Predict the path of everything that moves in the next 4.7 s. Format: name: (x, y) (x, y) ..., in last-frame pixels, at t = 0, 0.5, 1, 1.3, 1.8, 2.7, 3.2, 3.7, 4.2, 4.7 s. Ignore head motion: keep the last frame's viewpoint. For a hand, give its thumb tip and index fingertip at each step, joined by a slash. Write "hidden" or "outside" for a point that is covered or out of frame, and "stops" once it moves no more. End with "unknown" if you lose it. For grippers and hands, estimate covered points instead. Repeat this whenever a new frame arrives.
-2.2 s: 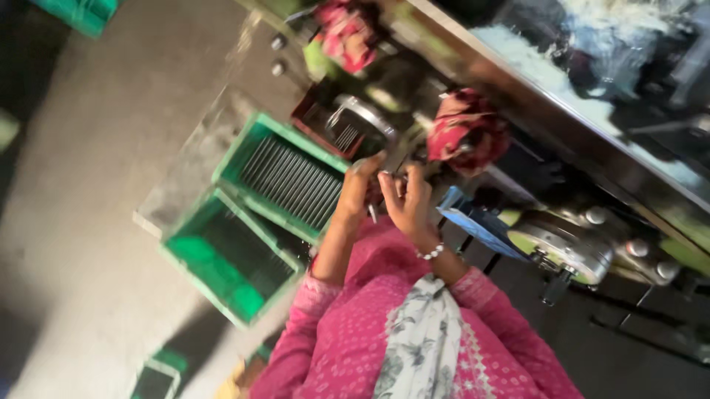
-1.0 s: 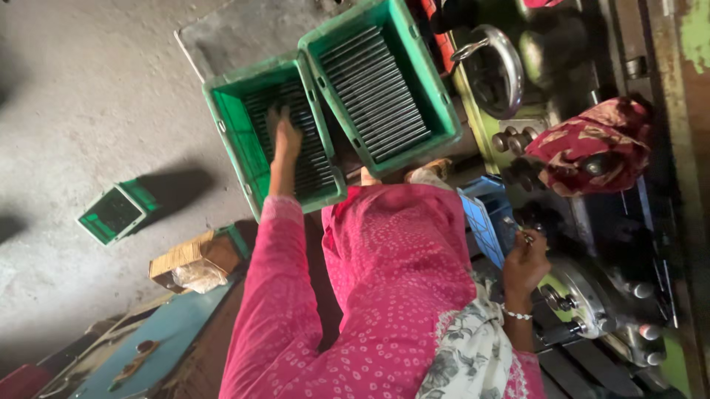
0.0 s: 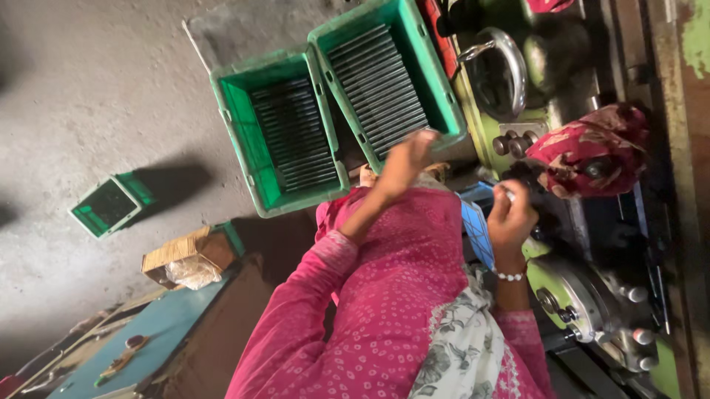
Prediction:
small steel wrench: (503, 191) (529, 207) (532, 213) (533, 215) (554, 239) (606, 262) (633, 265) outside outside hidden
steel rod: hidden hidden hidden hidden (485, 235) (535, 212) (575, 208) (685, 200) outside outside
steel clamp collar: (406, 147) (510, 186) (522, 194) (528, 198) (534, 213) (552, 203) (593, 202) outside outside outside
left hand: (429, 134)/(436, 130) (505, 175)/(509, 190) (504, 261)/(528, 240) (522, 198)/(517, 205) (535, 198)/(513, 227) (565, 229)/(547, 225) (599, 221)/(574, 226) outside/(665, 224) outside outside
right hand: (502, 188)/(504, 183) (527, 209)/(538, 208) (519, 243)/(509, 235) (588, 238)/(575, 244) (551, 254)/(567, 246) (601, 255)/(618, 278) (620, 262)/(637, 271) outside outside outside

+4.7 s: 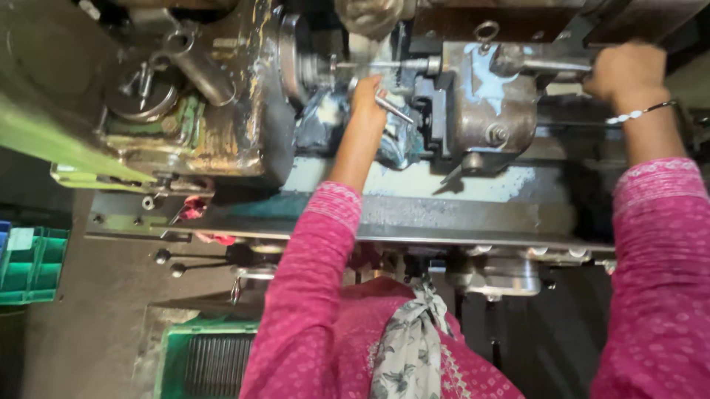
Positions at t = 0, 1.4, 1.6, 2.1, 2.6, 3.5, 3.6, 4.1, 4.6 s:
steel rod: (393, 109) (380, 63) (382, 62) (384, 59) (380, 50) (365, 49) (367, 52) (393, 64) (393, 64)
steel rod: (369, 64) (377, 78) (377, 78) (379, 74) (373, 67) (361, 64) (362, 67) hidden hidden
steel clamp collar: (355, 85) (350, 57) (352, 54) (356, 52) (344, 48) (327, 50) (329, 53) hidden hidden
steel clamp collar: (334, 64) (337, 72) (337, 71) (340, 67) (335, 67) (316, 37) (313, 32) (294, 2) (283, 270)
steel tailstock lever with black knob: (564, 67) (555, 52) (554, 51) (553, 56) (562, 63) (550, 57) (552, 55) (564, 60) hidden
left hand: (378, 72)/(378, 73) (355, 57)/(357, 56) (356, 58)/(359, 59) (361, 50)/(361, 50) (353, 51)/(353, 49) (338, 55)/(335, 50) (340, 57)/(335, 52) (333, 1)/(300, 7) (303, 257)/(296, 256)
right hand: (577, 82)/(608, 63) (579, 66)/(598, 61) (578, 65)/(596, 61) (582, 69)/(598, 67) (584, 78)/(603, 74) (572, 78)/(588, 76) (575, 59)/(597, 57) (477, 263)/(476, 254) (406, 257)/(401, 252)

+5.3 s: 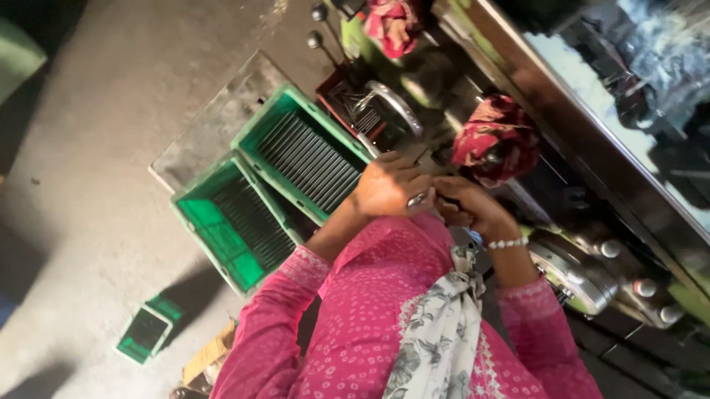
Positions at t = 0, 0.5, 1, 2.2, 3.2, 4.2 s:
small steel wrench: hidden (408, 158) (462, 204) (433, 171) hidden (477, 206)
steel rod: (372, 150) (368, 206) hidden hidden hidden hidden
steel clamp collar: (418, 201) (389, 151) hidden hidden (446, 247) (461, 182)
left hand: (432, 186)/(424, 180) (391, 145)/(389, 158) (287, 110)/(281, 96) (359, 162)/(371, 160) (434, 251)/(450, 227) (459, 184)/(451, 197)
right hand: (440, 174)/(437, 192) (407, 157)/(412, 151) (466, 202)/(473, 202) (425, 172)/(429, 168) (445, 234)/(442, 252) (484, 223)/(492, 218)

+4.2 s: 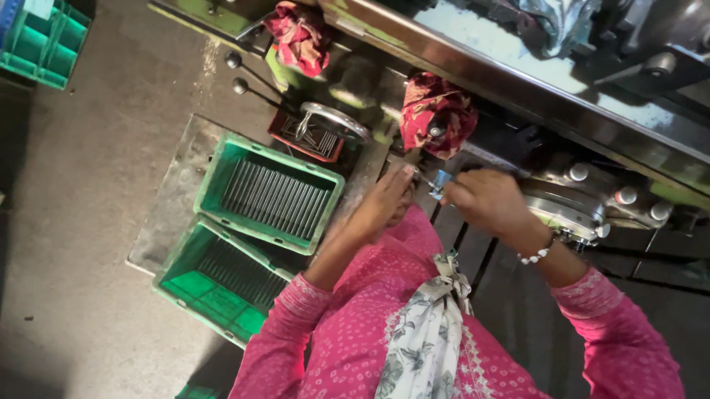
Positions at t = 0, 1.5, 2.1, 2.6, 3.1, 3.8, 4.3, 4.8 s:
small steel wrench: (433, 186) (473, 167) (483, 115) (533, 75) hidden hidden hidden hidden
steel rod: hidden (435, 153) (464, 85) (509, 48) outside outside outside outside
steel clamp collar: (412, 168) (429, 132) (446, 75) (476, 47) hidden hidden hidden outside
left hand: (409, 171)/(409, 185) (459, 151)/(438, 164) (467, 87)/(441, 115) (500, 56)/(476, 84) outside outside outside outside
right hand: (446, 199)/(449, 193) (471, 164)/(477, 173) (481, 110)/(498, 120) (537, 75)/(537, 83) outside outside outside outside

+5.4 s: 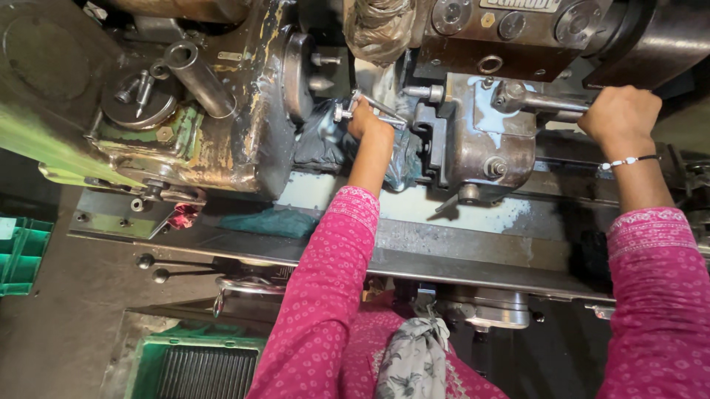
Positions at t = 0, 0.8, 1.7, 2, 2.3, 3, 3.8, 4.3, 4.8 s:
small steel wrench: hidden hidden hidden hidden hidden hidden (366, 378) (386, 379) (379, 391)
steel rod: (379, 120) (374, 110) hidden hidden hidden outside (226, 387) hidden hidden
steel rod: (383, 109) (377, 95) (379, 117) (379, 117) hidden hidden hidden hidden hidden
steel clamp collar: (341, 113) (333, 107) (326, 85) (248, 284) (292, 395) outside outside outside hidden
steel tailstock lever with black knob: (560, 104) (566, 114) (580, 135) (580, 135) hidden hidden hidden hidden hidden
left hand: (360, 95)/(360, 95) (356, 85)/(353, 83) (343, 70)/(333, 70) (292, 262)/(276, 257) (330, 356)/(320, 346) outside (243, 362)/(230, 350) outside outside
right hand: (588, 118)/(606, 113) (595, 129)/(614, 124) (437, 324)/(443, 320) (483, 304)/(488, 304) (380, 338)/(373, 338) (328, 374)/(336, 393) (366, 381)/(370, 372) (388, 381)/(393, 375) (379, 389)/(381, 383)

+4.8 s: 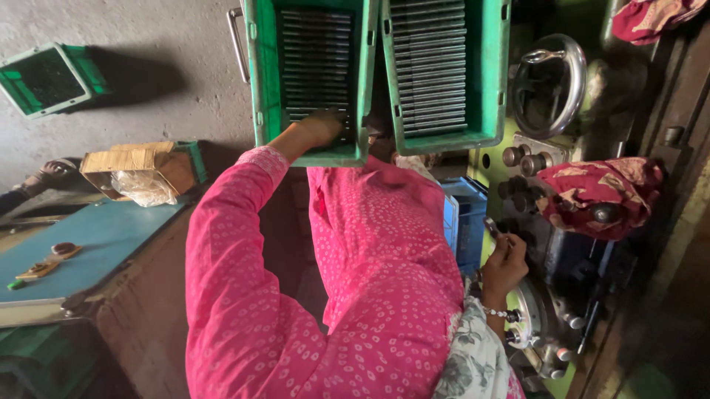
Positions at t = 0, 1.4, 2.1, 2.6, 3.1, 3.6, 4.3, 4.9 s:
small steel wrench: (497, 233) (562, 211) (545, 218) (546, 231) (564, 234) (583, 237) (661, 285) outside
steel rod: hidden hidden hidden hidden hidden (516, 229) (574, 248) (682, 244)
steel clamp collar: hidden (544, 181) (545, 199) (548, 206) (532, 264) (574, 204) (592, 243) (705, 241)
left hand: (337, 135)/(345, 133) (543, 191)/(541, 193) (545, 194)/(530, 210) (545, 199)/(536, 215) (518, 268)/(546, 255) (577, 189)/(544, 215) (600, 272)/(591, 242) (696, 273)/(663, 257)
right hand: (504, 236)/(507, 235) (565, 210)/(568, 208) (543, 221)/(553, 222) (545, 235)/(558, 236) (523, 246)/(507, 246) (595, 256)/(604, 254) (590, 291)/(605, 300) outside

